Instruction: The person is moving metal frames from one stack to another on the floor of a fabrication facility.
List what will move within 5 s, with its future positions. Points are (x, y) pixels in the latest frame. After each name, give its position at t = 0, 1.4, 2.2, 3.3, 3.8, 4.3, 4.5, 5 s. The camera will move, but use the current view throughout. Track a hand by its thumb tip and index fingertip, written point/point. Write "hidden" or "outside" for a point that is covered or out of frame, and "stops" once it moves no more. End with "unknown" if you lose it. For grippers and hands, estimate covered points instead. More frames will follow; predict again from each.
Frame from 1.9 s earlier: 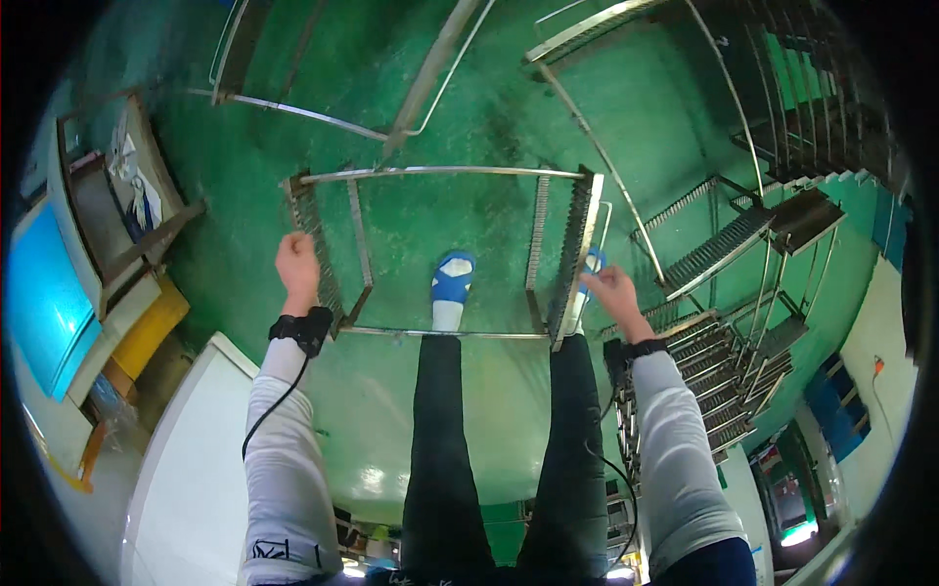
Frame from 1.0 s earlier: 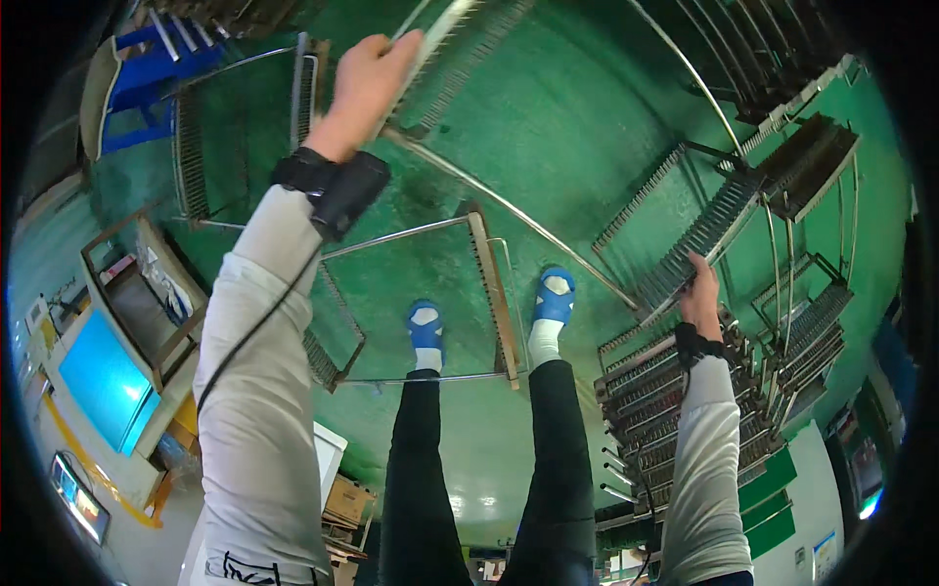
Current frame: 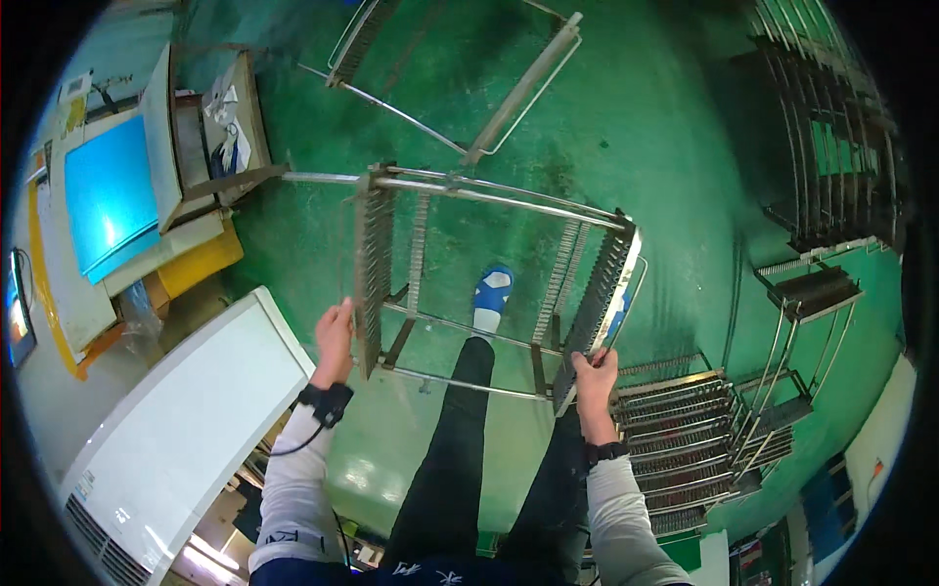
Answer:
slotted metal rack frame: (477, 271) (491, 269) (613, 303) (654, 204) (656, 206) (675, 197) stops
slotted metal rack frame: (491, 286) (493, 265) (622, 304) (658, 205) (660, 207) (680, 202) stops
left hand: (345, 299)/(348, 317) (360, 263)/(361, 251) (476, 277)/(468, 252) (582, 109)/(569, 104) (583, 119)/(557, 114) (400, 73)/(386, 75) (362, 77)/(343, 70) (358, 49)/(354, 65)
right hand: (576, 354)/(595, 361) (586, 313)/(619, 300) (713, 376)/(718, 366) (719, 300)/(724, 308) (711, 299)/(716, 317) (648, 164)/(653, 158) (606, 110)/(623, 109) (538, 75)/(546, 88)

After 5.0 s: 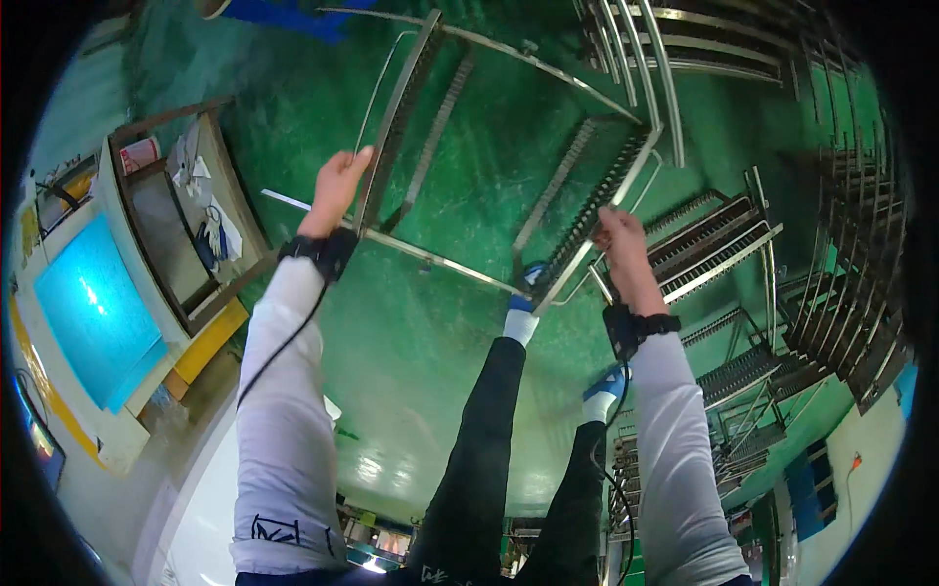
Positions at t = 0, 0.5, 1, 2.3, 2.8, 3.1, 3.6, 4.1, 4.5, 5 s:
slotted metal rack frame: (499, 158) (431, 301) (692, 425) (728, 355) (729, 362) (749, 391) (754, 440) (717, 460) (697, 484) (697, 475)
left hand: (368, 151)/(364, 166) (249, 363)/(268, 390) (592, 443)/(574, 464) (715, 306)/(683, 321) (713, 304)/(680, 312) (741, 394)/(716, 419) (756, 473)/(725, 501) (699, 481)/(664, 498) (673, 496)/(637, 519) (682, 485)/(646, 517)
right hand: (599, 212)/(603, 221) (545, 352)/(564, 367) (732, 463)/(722, 471) (751, 402)/(737, 412) (751, 409)/(738, 424) (758, 429)/(746, 441) (761, 459)/(748, 472) (723, 492)/(710, 500) (717, 509)/(702, 513) (700, 509)/(679, 517)

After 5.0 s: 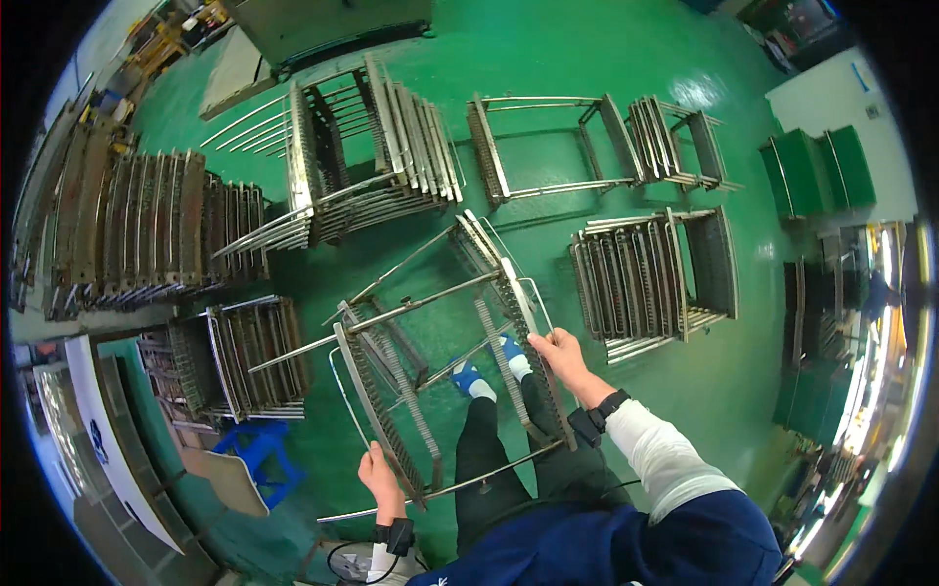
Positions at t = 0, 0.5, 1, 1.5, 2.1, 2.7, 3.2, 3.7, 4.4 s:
slotted metal rack frame: (448, 384) (504, 365) (726, 290) (727, 267) (722, 263) (741, 265) (736, 285) (746, 241) (615, 117)
left hand: (374, 443)/(381, 463) (395, 411)/(407, 432) (665, 322)/(671, 349) (696, 290)/(703, 311) (693, 281)/(700, 301) (704, 301)/(709, 322) (699, 316)/(705, 336) (704, 278)/(709, 302) (537, 127)/(547, 152)
right hand: (532, 337)/(551, 351) (588, 331)/(602, 352) (764, 287)/(767, 305) (750, 251)/(755, 265) (743, 243)/(745, 258) (782, 258)/(778, 274) (773, 273)/(772, 288) (792, 244)/(788, 259) (690, 114)/(684, 126)

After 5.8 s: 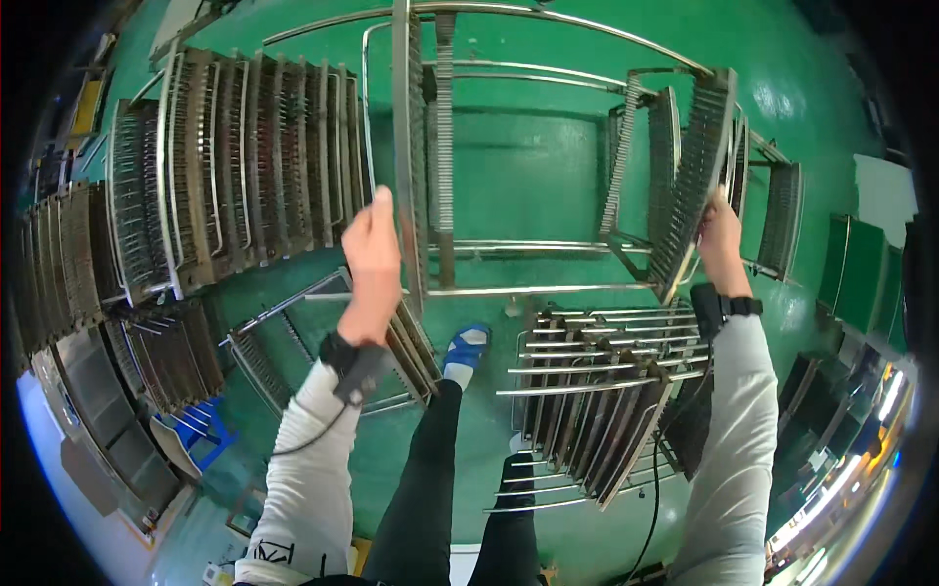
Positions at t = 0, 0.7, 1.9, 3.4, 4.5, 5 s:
slotted metal rack frame: (330, 349) (330, 349) (330, 349) (330, 349) (384, 279) (320, 380)
slotted metal rack frame: (336, 346) (336, 346) (336, 346) (336, 346) (391, 275) (326, 376)
slotted metal rack frame: (543, 158) (344, 448) (345, 458) (344, 424) stops
left hand: (382, 188)/(388, 229) (270, 531)/(296, 546) (378, 512)/(387, 512) (335, 451)/(338, 451) (353, 304)/(352, 315) (351, 439)/(351, 443)
right hand: (725, 184)/(713, 202) (761, 351)/(735, 358) (317, 390)/(326, 393) (424, 381)/(435, 381) (517, 238)/(515, 243) (425, 289)/(425, 279)

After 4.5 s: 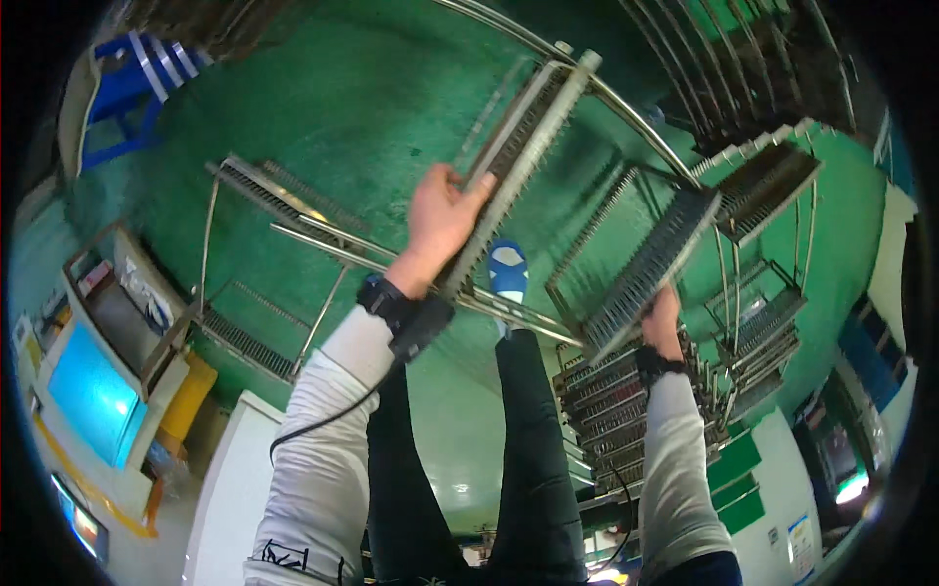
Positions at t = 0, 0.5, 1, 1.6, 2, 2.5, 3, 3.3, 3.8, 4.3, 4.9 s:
slotted metal rack frame: (594, 220) (384, 313) (198, 331) (236, 297) (242, 292) (244, 281) (241, 269) (235, 271) (280, 226) (324, 180) (315, 205)
slotted metal rack frame: (600, 223) (397, 310) (200, 328) (238, 294) (244, 289) (246, 280) (243, 267) (239, 270) (288, 225) (333, 179) (322, 207)
slotted metal rack frame: (271, 271) (271, 271) (271, 271) (270, 276) (279, 275) (278, 273) (272, 259) (276, 248) (336, 190) (355, 160) (349, 184)
left hand: (491, 182)/(457, 183) (326, 369)/(313, 364) (224, 390)/(231, 385) (254, 346)/(263, 346) (268, 348)/(273, 347) (263, 363)/(260, 353) (230, 342)/(231, 331) (198, 300)/(201, 281) (178, 152)/(186, 126) (168, 268)/(168, 264) (234, 219)/(237, 223)
right hand: (661, 278)/(654, 277) (623, 283)/(621, 265) (289, 219)/(298, 208) (309, 186)/(323, 179) (322, 179)/(331, 169) (315, 188)/(330, 147) (351, 177)/(371, 130) (464, 188)/(498, 149) (562, 300)/(563, 283) (507, 274)/(533, 260) (517, 301)/(553, 271)

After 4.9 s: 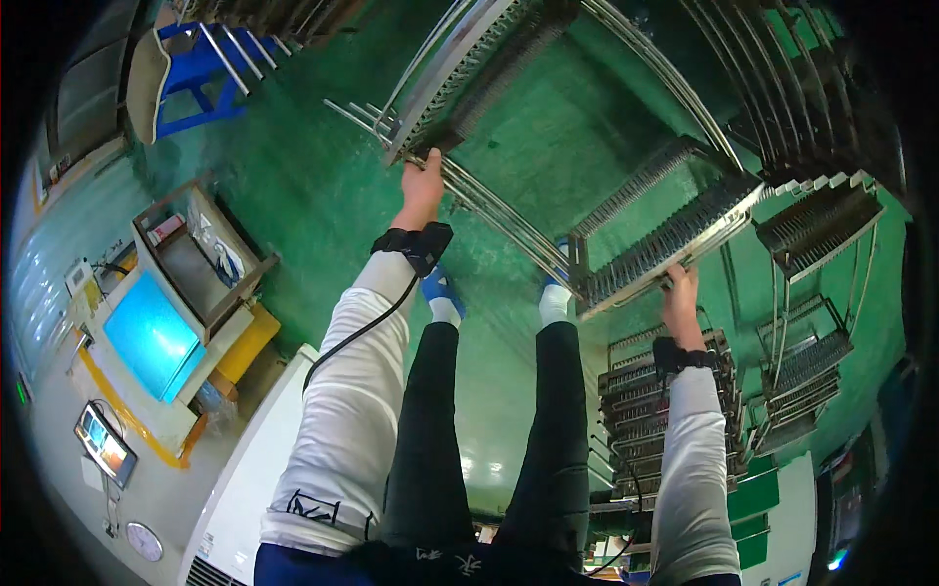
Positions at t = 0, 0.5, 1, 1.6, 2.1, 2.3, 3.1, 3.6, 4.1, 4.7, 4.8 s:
slotted metal rack frame: (565, 154) (576, 160) (616, 149) (642, 144) (595, 153) (596, 155) (594, 163) (611, 158) (569, 159) (578, 159) (576, 171)
slotted metal rack frame: (569, 157) (582, 163) (621, 150) (647, 145) (598, 154) (600, 154) (598, 163) (615, 161) (573, 161) (581, 163) (580, 174)
slotted metal rack frame: (560, 151) (572, 157) (611, 147) (637, 145) (589, 154) (591, 155) (589, 162) (607, 155) (565, 156) (573, 156) (573, 167)
left hand: (435, 153)/(425, 159) (441, 148)/(419, 157) (479, 141)/(462, 147) (462, 163)/(470, 164) (477, 169)/(485, 179) (476, 167)/(486, 174) (470, 166)/(474, 177) (476, 182)/(474, 183) (462, 184)/(458, 179) (439, 174)/(437, 172) (443, 179)/(442, 176)
right hand: (670, 264)/(685, 253) (684, 288)/(689, 273) (712, 291)/(708, 283) (702, 282)/(692, 277) (708, 281)/(702, 276) (711, 287)/(705, 276) (701, 284)/(695, 281) (695, 322)/(696, 306) (684, 295)/(679, 293) (665, 284)/(676, 270) (663, 289)/(680, 279)

